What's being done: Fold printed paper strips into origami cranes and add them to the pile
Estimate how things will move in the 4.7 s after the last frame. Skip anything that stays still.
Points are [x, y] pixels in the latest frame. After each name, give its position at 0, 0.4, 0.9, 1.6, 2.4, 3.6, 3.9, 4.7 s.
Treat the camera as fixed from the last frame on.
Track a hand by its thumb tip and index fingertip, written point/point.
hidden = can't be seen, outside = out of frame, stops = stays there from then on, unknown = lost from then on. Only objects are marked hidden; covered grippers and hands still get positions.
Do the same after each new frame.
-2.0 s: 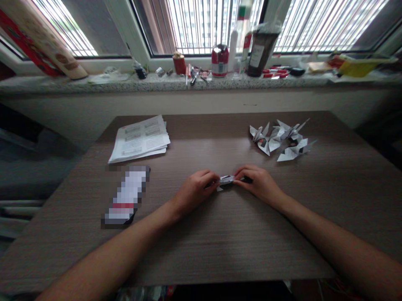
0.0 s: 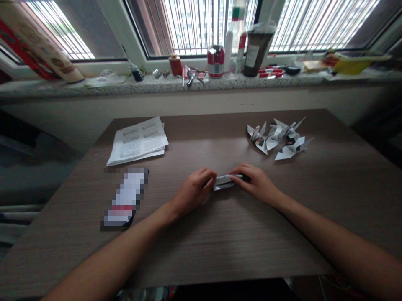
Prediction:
left hand: [214, 180]/[216, 182] [216, 188]/[220, 183] [215, 182]/[218, 180] [215, 185]/[219, 181] [219, 185]/[221, 185] [215, 180]/[221, 176] [219, 179]/[219, 180] [223, 184]/[223, 185]
right hand: [233, 179]/[229, 177] [234, 177]/[230, 177] [233, 181]/[229, 179] [233, 181]/[228, 179] [230, 180]/[230, 169] [234, 176]/[235, 176] [232, 181]/[231, 173] [230, 184]/[227, 183]

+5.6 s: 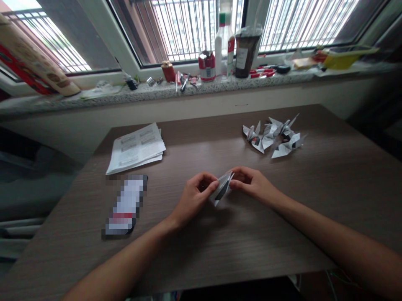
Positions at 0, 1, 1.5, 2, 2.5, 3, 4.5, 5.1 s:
partly folded paper crane: [222, 186] [219, 179] [222, 185] [224, 187] [226, 189] [228, 191] [229, 189] [231, 186]
left hand: [220, 183]/[218, 186] [218, 182]/[212, 184] [216, 181]/[214, 179] [218, 182]/[213, 184] [221, 187]/[218, 188] [221, 186]/[217, 183] [218, 184]/[220, 172] [230, 213]/[237, 195]
right hand: [230, 184]/[226, 177] [228, 187]/[229, 180] [230, 186]/[229, 182] [228, 187]/[224, 182] [229, 186]/[227, 186] [228, 187]/[228, 188] [230, 184]/[229, 184] [234, 182]/[233, 184]

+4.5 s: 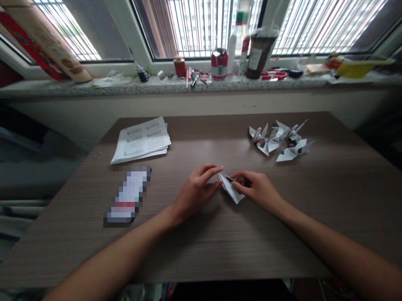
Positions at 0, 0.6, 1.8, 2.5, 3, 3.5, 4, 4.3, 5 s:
partly folded paper crane: [231, 188] [233, 185] [233, 185] [233, 185] [226, 174] stops
left hand: [221, 182]/[224, 171] [230, 212]/[239, 195] [234, 220]/[243, 198] [232, 219]/[241, 198] [221, 200]/[231, 185] [224, 187]/[228, 184] [221, 183]/[221, 170] stops
right hand: [233, 184]/[231, 183] [236, 181]/[235, 183] [239, 190]/[227, 175] [239, 189]/[227, 174] [238, 182]/[230, 173] [232, 181]/[231, 178] [231, 181]/[230, 174] stops

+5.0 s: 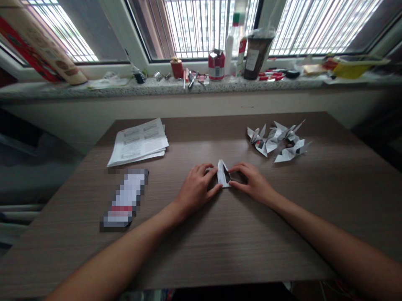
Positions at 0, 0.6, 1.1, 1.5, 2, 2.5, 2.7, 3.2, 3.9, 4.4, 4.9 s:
partly folded paper crane: [224, 175] [224, 175] [224, 175] [224, 176] [224, 176] [224, 177] [224, 177] [224, 178] [225, 182] [225, 184] [227, 180]
left hand: [220, 185]/[220, 170] [219, 186]/[221, 174] [219, 185]/[220, 179] [218, 184]/[222, 180] [219, 183]/[221, 182] [218, 184]/[222, 182] [219, 184]/[222, 182] [219, 185]/[222, 184] [220, 190]/[223, 185] [215, 194]/[227, 190] [219, 197]/[224, 184]
right hand: [230, 183]/[229, 174] [230, 183]/[230, 175] [231, 183]/[229, 177] [232, 183]/[229, 179] [231, 183]/[229, 181] [230, 189]/[226, 187] [231, 187]/[227, 185] [231, 184]/[229, 184] [234, 193]/[228, 190] stops

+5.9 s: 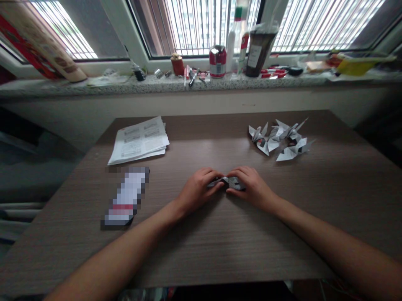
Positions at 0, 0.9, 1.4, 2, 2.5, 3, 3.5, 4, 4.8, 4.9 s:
partly folded paper crane: [227, 182] [228, 190] [228, 191] [231, 195] [231, 187] [231, 188] [229, 188] [228, 188] [231, 190] [231, 191]
left hand: [223, 184]/[225, 180] [226, 186]/[227, 186] [226, 186]/[227, 187] [227, 188]/[228, 191] [228, 185]/[223, 179] [230, 188]/[227, 181] [228, 185]/[224, 183] [228, 184]/[222, 184] [228, 187]/[226, 193] [228, 187]/[228, 192]
right hand: [228, 190]/[227, 179] [230, 186]/[230, 187] [230, 186]/[229, 189] [228, 191]/[230, 194] [231, 182]/[234, 184] [231, 182]/[235, 185] [231, 183]/[234, 187] [231, 182]/[231, 187] [230, 186]/[237, 191] [230, 186]/[238, 191]

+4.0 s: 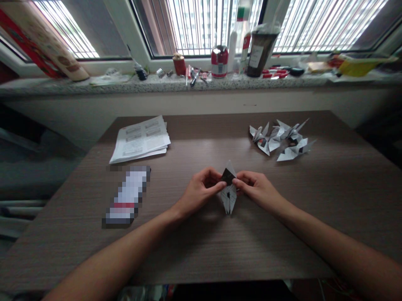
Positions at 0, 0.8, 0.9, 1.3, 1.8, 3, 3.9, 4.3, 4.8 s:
partly folded paper crane: [229, 187] [232, 190] [232, 190] [232, 190] [230, 190] [226, 184] [223, 177] [227, 179] [227, 180]
left hand: [229, 183]/[223, 183] [229, 186]/[227, 193] [229, 186]/[228, 191] [229, 187]/[228, 190] [228, 186]/[226, 192] [222, 181]/[225, 180] [216, 183]/[220, 181] [219, 190]/[226, 182] [222, 191]/[226, 184]
right hand: [232, 182]/[232, 186] [231, 185]/[238, 191] [231, 185]/[239, 191] [231, 185]/[238, 190] [234, 182]/[234, 190] [235, 182]/[234, 176] [239, 188]/[226, 185] [239, 180]/[232, 179] [234, 179]/[235, 180]

